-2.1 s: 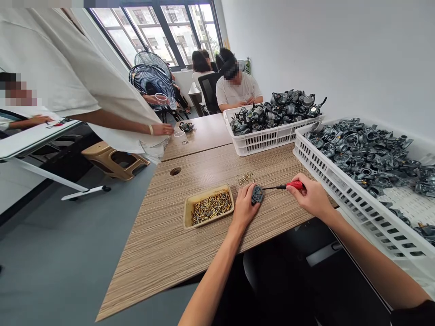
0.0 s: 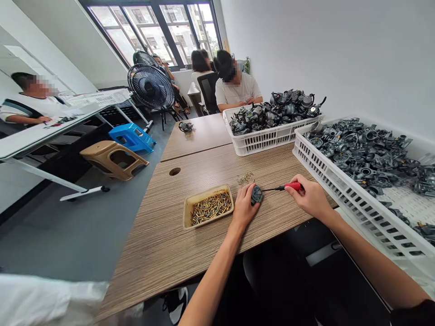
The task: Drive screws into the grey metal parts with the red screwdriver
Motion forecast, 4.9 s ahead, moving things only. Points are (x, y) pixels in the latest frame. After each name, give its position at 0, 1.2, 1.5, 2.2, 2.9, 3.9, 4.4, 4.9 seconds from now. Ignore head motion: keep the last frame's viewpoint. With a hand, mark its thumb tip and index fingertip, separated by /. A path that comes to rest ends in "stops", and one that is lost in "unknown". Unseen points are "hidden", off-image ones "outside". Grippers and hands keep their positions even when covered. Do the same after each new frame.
right hand: (285, 187)/(293, 189) (286, 187)/(293, 190) (286, 189)/(292, 190) (288, 189)/(288, 189) (286, 186)/(297, 192) (287, 185)/(295, 191) (293, 178)/(300, 184) (291, 179)/(295, 188)

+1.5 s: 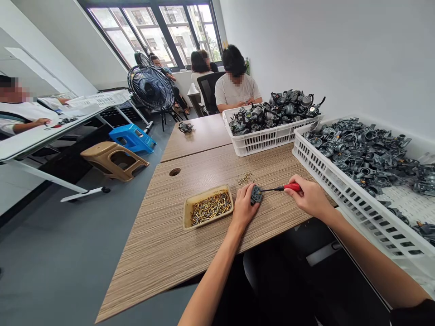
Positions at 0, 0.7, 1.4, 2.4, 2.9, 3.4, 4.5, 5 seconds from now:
right hand: (285, 189)/(291, 190) (287, 189)/(287, 189) (285, 186)/(297, 192) (286, 185)/(294, 191) (293, 178)/(299, 184) (291, 179)/(295, 188) (292, 182)/(298, 189) (286, 194)/(290, 199)

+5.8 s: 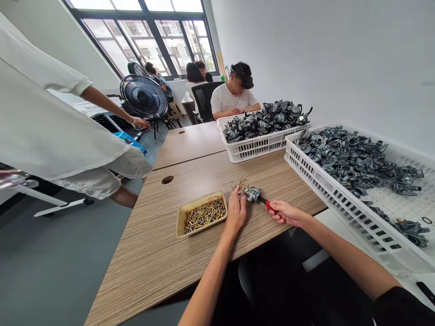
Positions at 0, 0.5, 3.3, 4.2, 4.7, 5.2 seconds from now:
grey metal part: (253, 195) (266, 175) hidden hidden hidden hidden
left hand: (243, 196)/(240, 185) (250, 200)/(251, 195) (251, 204)/(254, 202) stops
right hand: (265, 203)/(268, 209) (278, 190)/(279, 194) outside (399, 201)/(394, 199) (388, 198)/(385, 199) (405, 199)/(403, 199)

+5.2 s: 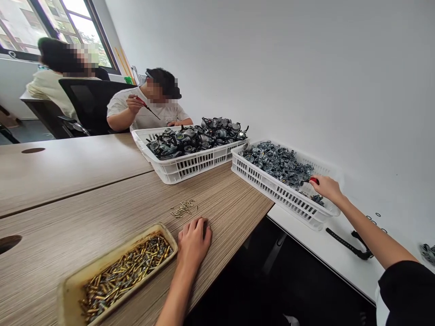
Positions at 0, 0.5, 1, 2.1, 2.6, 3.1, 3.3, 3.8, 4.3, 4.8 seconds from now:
grey metal part: hidden hidden hidden hidden (296, 183) (291, 170) (282, 167) (228, 194) (219, 230) (217, 223)
left hand: (207, 225)/(207, 221) (206, 226)/(208, 221) (207, 226)/(208, 221) (207, 225)/(208, 221) (208, 225)/(208, 222) (208, 226)/(210, 222) (208, 225)/(210, 222) (206, 226)/(208, 221) (203, 226)/(195, 211) (200, 226)/(195, 213)
right hand: (311, 181)/(310, 181) (309, 191)/(311, 189) (299, 190)/(300, 190) (300, 191)/(300, 193) (303, 190)/(311, 190) (298, 177)/(305, 177) (291, 174)/(294, 176) (246, 206)/(248, 208) (237, 232)/(243, 233) (239, 223)/(243, 222)

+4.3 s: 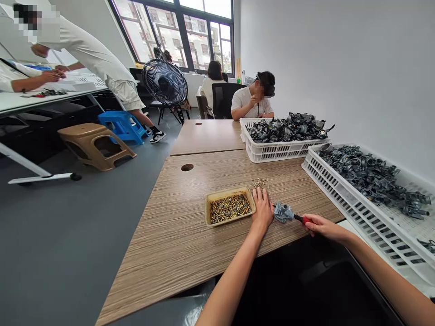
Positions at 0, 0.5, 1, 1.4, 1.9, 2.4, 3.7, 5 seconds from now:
left hand: (269, 203)/(266, 189) (267, 202)/(266, 191) (265, 204)/(271, 199) (265, 202)/(271, 201) (267, 203)/(272, 199) (267, 204)/(271, 201) (269, 203)/(271, 203) (267, 204)/(268, 204)
right hand: (303, 224)/(305, 228) (303, 216)/(306, 218) (325, 221)/(324, 225) (330, 212)/(325, 214) stops

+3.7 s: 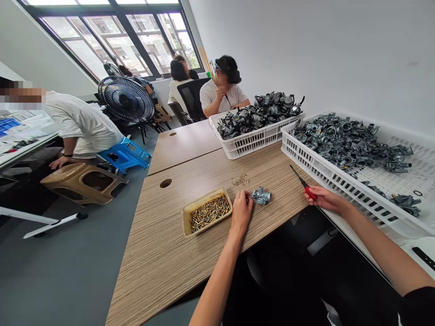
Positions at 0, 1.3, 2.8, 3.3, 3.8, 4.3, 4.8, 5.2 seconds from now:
grey metal part: (262, 197) (262, 197) (262, 196) (262, 196) (259, 196) (257, 196) (255, 193) (250, 193)
yellow tray of screws: (207, 213) (199, 214) stops
left hand: (249, 197)/(251, 196) (248, 198)/(250, 197) (259, 198)/(261, 197) (258, 201)/(262, 198) (260, 200)/(260, 198) (258, 198)/(259, 196) (256, 196)/(257, 194) (253, 195)/(253, 192)
right hand: (308, 190)/(306, 191) (308, 190)/(305, 192) (308, 189)/(305, 192) (308, 188)/(306, 192) (308, 188)/(306, 192) (307, 189)/(304, 191) (291, 191)/(292, 191) (283, 197)/(282, 198)

